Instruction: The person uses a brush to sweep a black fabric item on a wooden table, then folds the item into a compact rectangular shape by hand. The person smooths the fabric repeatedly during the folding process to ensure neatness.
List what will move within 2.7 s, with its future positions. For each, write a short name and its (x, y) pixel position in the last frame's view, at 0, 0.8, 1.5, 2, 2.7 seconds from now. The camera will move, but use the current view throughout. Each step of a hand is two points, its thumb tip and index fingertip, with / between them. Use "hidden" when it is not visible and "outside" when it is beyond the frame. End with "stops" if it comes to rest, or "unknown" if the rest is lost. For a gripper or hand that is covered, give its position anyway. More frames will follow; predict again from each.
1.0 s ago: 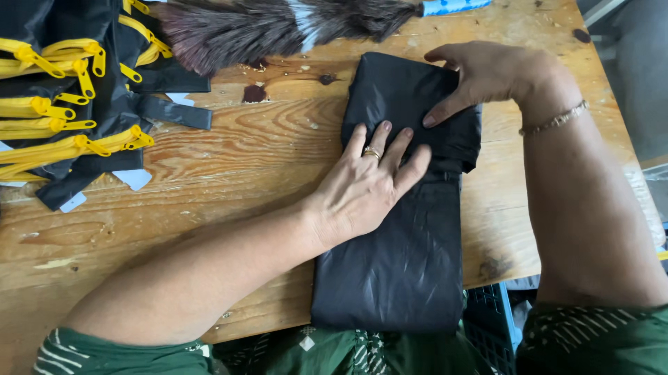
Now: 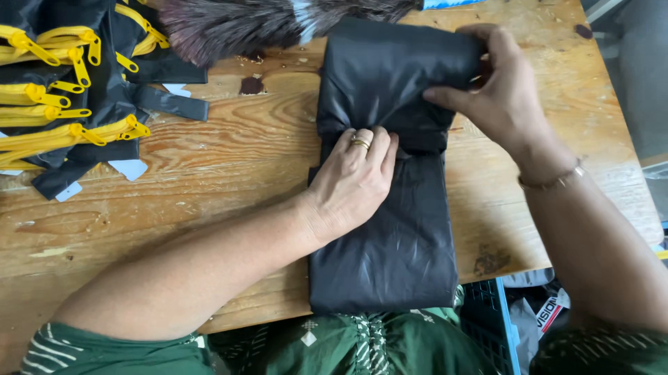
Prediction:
black folded fabric item: (391, 167) (369, 135) (368, 126) (373, 128) (373, 122)
left hand: (383, 158)/(395, 135) (366, 136)/(372, 133) (396, 162)/(382, 129) (400, 173)/(399, 129) (402, 185)/(397, 126)
right hand: (427, 98)/(460, 39) (384, 278)/(360, 232) (417, 248)/(384, 217) (442, 273)/(401, 203) (450, 233)/(413, 207)

